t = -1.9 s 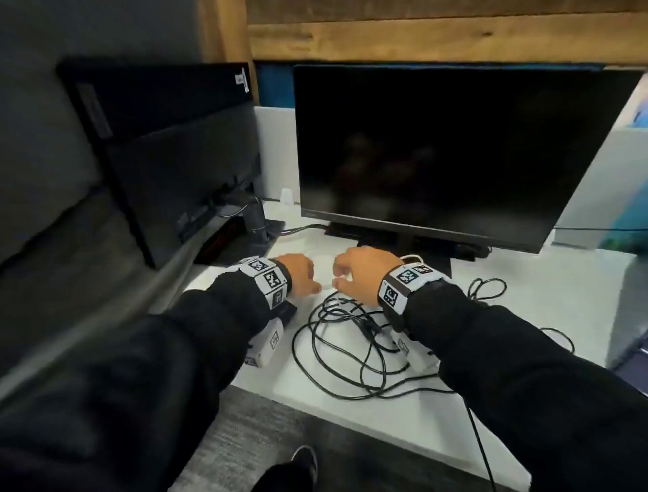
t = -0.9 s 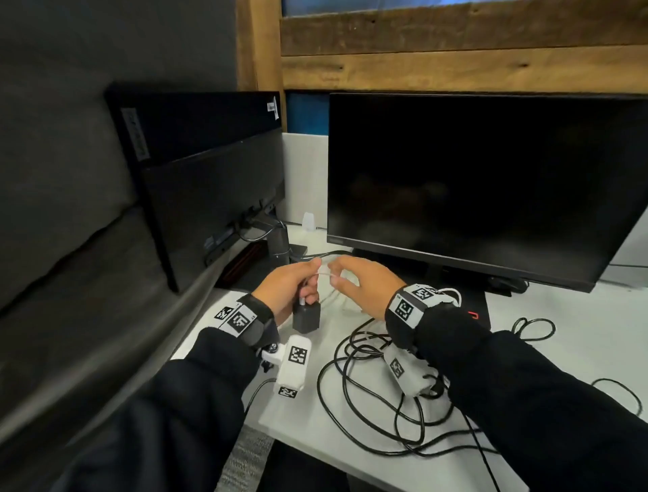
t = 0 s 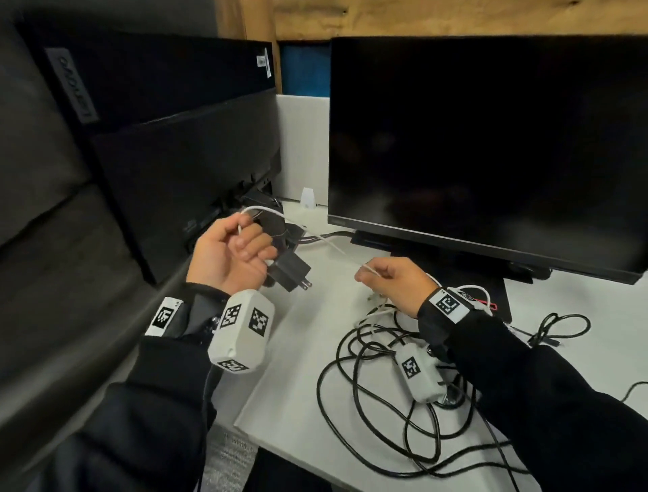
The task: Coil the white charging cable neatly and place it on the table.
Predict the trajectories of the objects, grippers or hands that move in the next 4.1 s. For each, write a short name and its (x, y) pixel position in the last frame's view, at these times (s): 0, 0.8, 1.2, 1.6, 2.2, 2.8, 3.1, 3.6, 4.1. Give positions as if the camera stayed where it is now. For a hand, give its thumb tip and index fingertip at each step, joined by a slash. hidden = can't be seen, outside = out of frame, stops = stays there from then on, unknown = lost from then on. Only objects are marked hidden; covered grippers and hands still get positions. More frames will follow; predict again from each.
white charging cable with black plug adapter: (277, 243) (287, 263) (301, 287) (278, 307) (289, 276) (293, 272) (279, 263) (294, 282) (307, 280)
left hand: (247, 218)/(243, 227) (272, 232)/(277, 227) (307, 261)/(314, 267) (303, 246)/(293, 268) (278, 234)/(268, 257) (267, 230)/(272, 229) (252, 228)/(260, 218) (295, 252)/(309, 258) (293, 250)/(281, 269)
right hand: (358, 272)/(358, 281) (314, 328)/(298, 329) (330, 261)/(323, 262) (331, 249)/(327, 227) (318, 251)/(311, 249) (316, 299)/(308, 303) (310, 329)/(303, 334) (308, 258)/(315, 261) (311, 247)/(295, 246)

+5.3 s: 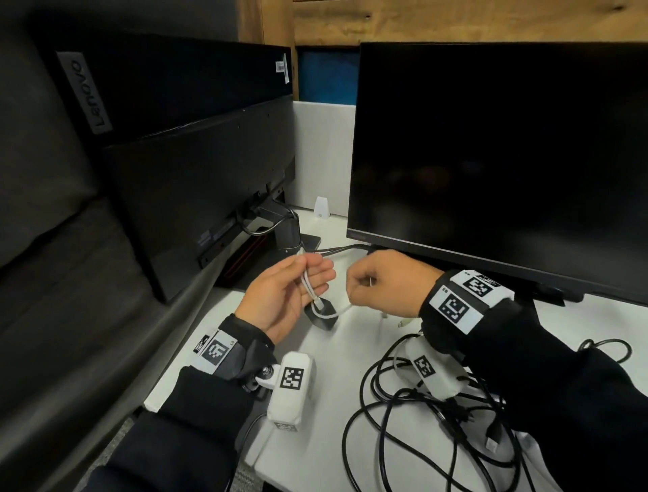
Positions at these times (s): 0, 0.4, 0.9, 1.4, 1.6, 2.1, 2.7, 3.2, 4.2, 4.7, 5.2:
white charging cable with black plug adapter: (316, 297) (315, 274) (313, 283) (308, 296) (310, 301) (301, 291) (313, 306) (320, 288) (391, 287) (492, 194) (629, 122)
left hand: (303, 259)/(322, 261) (291, 236)/(307, 232) (291, 246)/(296, 261) (310, 248)/(331, 270) (309, 252)/(331, 259) (294, 243)/(311, 248) (318, 267)/(330, 273) (323, 258)/(337, 280) (371, 238)/(380, 222) (471, 140)/(484, 125) (588, 65)/(593, 50)
right hand: (349, 291)/(355, 301) (338, 356)/(339, 364) (334, 274)/(339, 238) (323, 247)/(316, 251) (313, 260)/(312, 266) (310, 328)/(322, 332) (319, 295)/(320, 295) (349, 231)/(348, 236) (392, 365)/(387, 380) (524, 274)/(500, 284) (619, 240)/(601, 263)

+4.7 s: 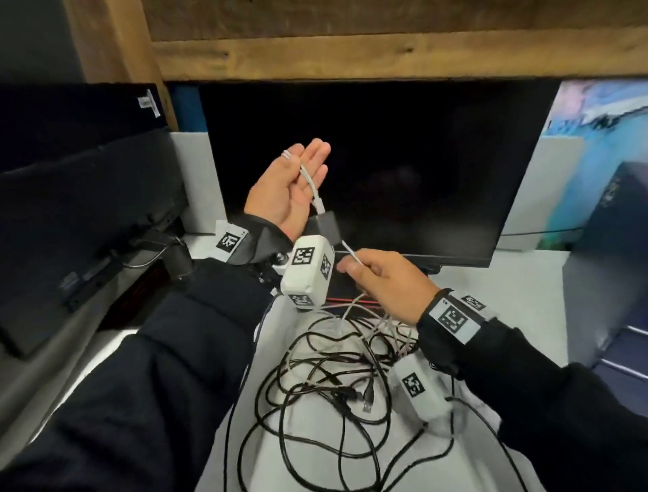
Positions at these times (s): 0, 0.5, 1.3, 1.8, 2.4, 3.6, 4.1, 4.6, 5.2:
white charging cable with black plug adapter: (317, 201) (384, 139) (396, 296) (380, 309) (361, 282) (354, 266) (356, 253) (345, 234) (330, 216)
left hand: (294, 161)/(303, 148) (353, 102)/(360, 90) (415, 271)/(410, 291) (375, 292)/(380, 314) (343, 235)/(357, 229) (371, 232)/(375, 271) (351, 208)/(352, 225) (324, 181)/(332, 183) (317, 165)/(321, 157)
right hand: (349, 259)/(339, 271) (397, 222)/(389, 241) (452, 262)/(451, 251) (451, 277)/(439, 264) (381, 324)/(357, 315) (387, 228)/(387, 224) (364, 250)/(351, 232) (347, 281)/(348, 282) (350, 267)/(347, 287)

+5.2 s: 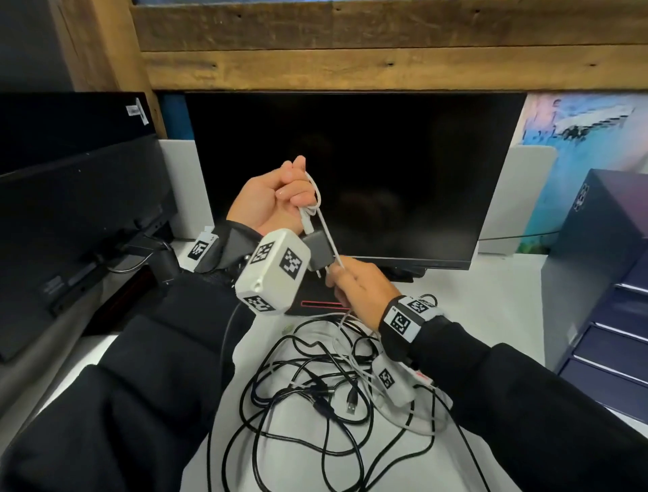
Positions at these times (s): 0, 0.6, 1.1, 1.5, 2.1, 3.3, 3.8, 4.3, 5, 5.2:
white charging cable with black plug adapter: (314, 218) (319, 227) (303, 244) (307, 227) (306, 247) (331, 246) (337, 240) (343, 231) (309, 233) (315, 232)
left hand: (301, 170)/(304, 162) (298, 185)/(311, 183) (302, 221)/(309, 217) (305, 202)/(313, 194) (328, 225)/(329, 243) (326, 206)/(328, 229) (332, 201)/(332, 225) (340, 205)/(343, 231) (290, 197)/(303, 217) (297, 195)/(307, 211)
right hand: (334, 268)/(331, 287) (318, 283)/(316, 295) (332, 288)/(321, 292) (295, 320)/(314, 327) (331, 219)/(331, 237) (353, 231)/(349, 242) (359, 231)/(349, 235) (333, 237)/(325, 250) (336, 251)/(330, 258) (337, 255)/(338, 261)

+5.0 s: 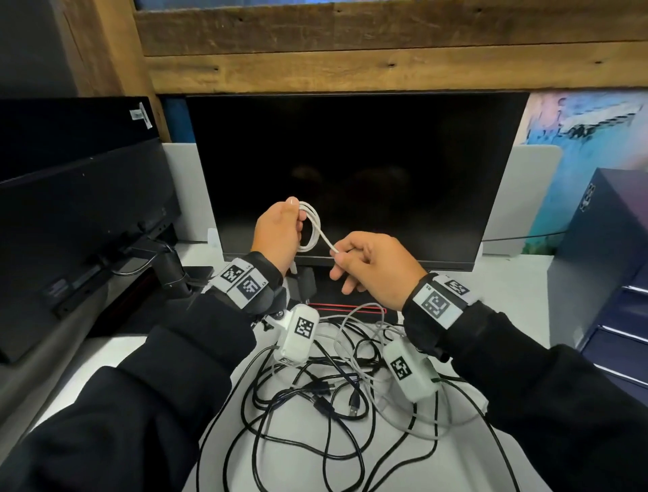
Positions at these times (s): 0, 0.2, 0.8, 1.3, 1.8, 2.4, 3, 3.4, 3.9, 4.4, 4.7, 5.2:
white charging cable with black plug adapter: (310, 235) (316, 234) (329, 227) (334, 229) (302, 235) (241, 247) (222, 280) (227, 290) (207, 314) (208, 321) stops
left hand: (292, 199)/(304, 219) (298, 198)/(308, 214) (316, 188)/(323, 211) (321, 197)/(330, 220) (283, 198)/(297, 215) (217, 214)/(230, 227) (189, 256)/(198, 263) (215, 269)/(221, 281) (201, 294)/(202, 294) (197, 324)/(193, 323) (194, 326)/(191, 327) (190, 329)/(188, 326)
right hand: (337, 254)/(332, 260) (338, 257)/(339, 263) (352, 233)/(338, 228) (326, 243)/(316, 245) (338, 239)/(336, 218) (267, 306)/(269, 291) (245, 306)/(249, 283) (232, 294)/(234, 273) (209, 305)/(214, 303) (209, 303)/(218, 302) (207, 306)/(211, 305) (201, 308)/(211, 302)

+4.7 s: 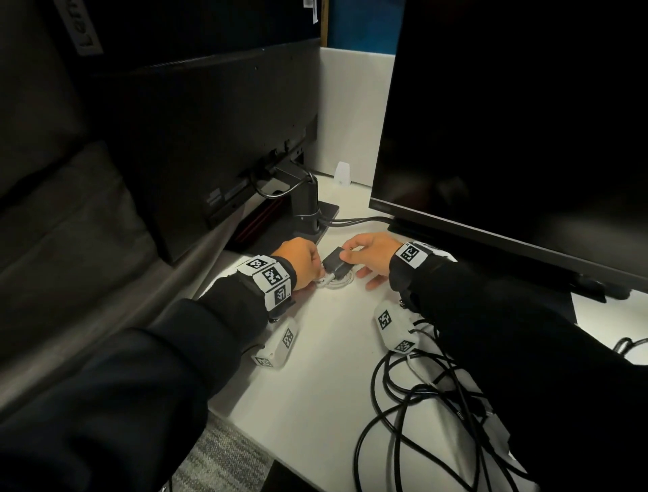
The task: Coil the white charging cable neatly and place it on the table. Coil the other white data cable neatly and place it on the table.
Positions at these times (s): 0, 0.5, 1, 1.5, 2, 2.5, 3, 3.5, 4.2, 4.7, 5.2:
white data cable: (435, 385) (435, 385) (435, 385) (435, 385) (435, 385) (543, 326) (558, 322) (602, 295) (595, 260) (615, 322) (601, 307)
left hand: (321, 270)/(317, 269) (316, 271)/(316, 268) (308, 256)/(314, 252) (403, 259)/(401, 263) (471, 342)/(495, 358) (523, 314)/(500, 317) (562, 237)/(556, 243) (558, 221)/(582, 215) (502, 224)/(492, 228) (575, 319)/(535, 312) (542, 322)/(538, 333)
right hand: (339, 253)/(340, 252) (332, 253)/(340, 248) (329, 241)/(344, 246) (423, 248)/(435, 252) (519, 433)/(536, 437) (476, 366)/(471, 357) (566, 316)/(554, 303) outside outside outside outside

